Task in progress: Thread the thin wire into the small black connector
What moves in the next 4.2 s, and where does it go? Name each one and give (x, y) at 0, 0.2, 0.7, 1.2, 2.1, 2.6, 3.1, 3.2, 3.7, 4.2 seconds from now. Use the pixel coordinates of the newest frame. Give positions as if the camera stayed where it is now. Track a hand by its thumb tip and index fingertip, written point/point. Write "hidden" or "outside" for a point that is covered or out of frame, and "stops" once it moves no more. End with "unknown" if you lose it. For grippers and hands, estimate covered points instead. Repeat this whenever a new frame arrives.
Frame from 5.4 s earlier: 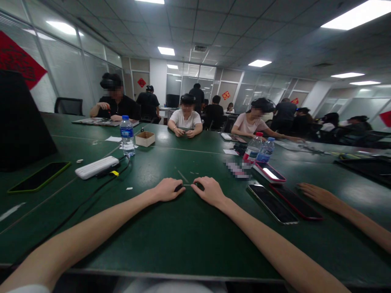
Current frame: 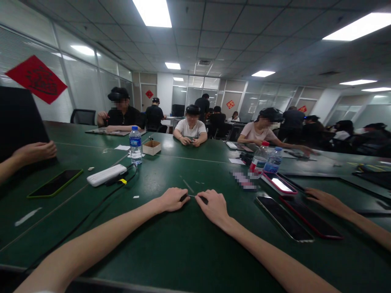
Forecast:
thin metal wire tool with black handle: (196, 196) (197, 197) (197, 196) (196, 196) (185, 219) (196, 198) stops
right hand: (197, 196)/(198, 197) (196, 198)/(197, 201) (198, 197)/(200, 197) (198, 196)/(200, 197) (187, 220)/(187, 217) (197, 199)/(198, 198) stops

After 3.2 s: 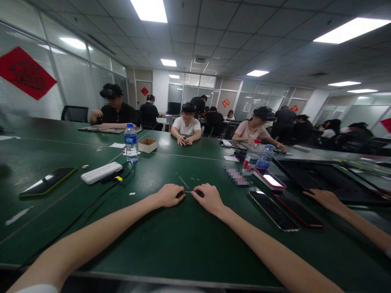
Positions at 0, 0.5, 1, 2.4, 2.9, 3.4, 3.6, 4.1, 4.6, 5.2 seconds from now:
thin metal wire tool with black handle: (192, 192) (191, 192) (192, 192) (195, 190) (192, 191) (174, 221) (179, 211) (190, 193) stops
right hand: (193, 192)/(195, 192) (193, 192)/(194, 193) (194, 194)/(194, 191) (197, 190)/(197, 190) (194, 191)/(194, 191) (180, 216)/(179, 214) (182, 210)/(181, 208) (191, 193)/(191, 193) stops

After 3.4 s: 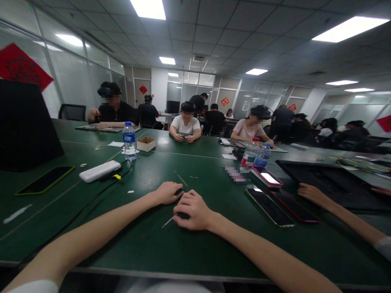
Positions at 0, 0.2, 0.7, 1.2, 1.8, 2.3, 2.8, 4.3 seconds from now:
thin metal wire tool with black handle: (173, 217) (178, 208) (188, 190) (189, 191) (189, 189) (189, 189) (189, 190) (192, 187)
right hand: (178, 213)/(178, 211) (181, 207)/(180, 205) (189, 191)/(190, 191) (190, 191)/(190, 191) (190, 190)/(190, 190) (190, 189)/(189, 189) (190, 190)/(189, 190) (194, 187)/(193, 188)

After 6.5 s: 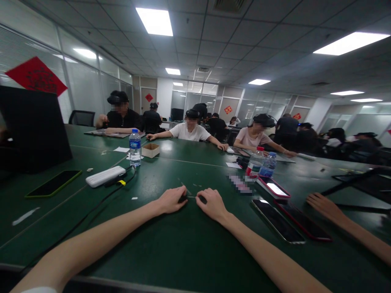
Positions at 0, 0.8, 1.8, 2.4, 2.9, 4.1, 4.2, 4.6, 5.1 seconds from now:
thin metal wire tool with black handle: (196, 197) (195, 198) (194, 197) (193, 200) (194, 200) (194, 201) (194, 201) (193, 204) (195, 201)
right hand: (197, 197)/(198, 198) (196, 199)/(196, 199) (195, 198)/(195, 198) (195, 201)/(195, 200) (196, 201)/(196, 202) (196, 202)/(198, 204) (196, 203)/(198, 204) (194, 207)/(196, 209) (197, 202)/(198, 204)

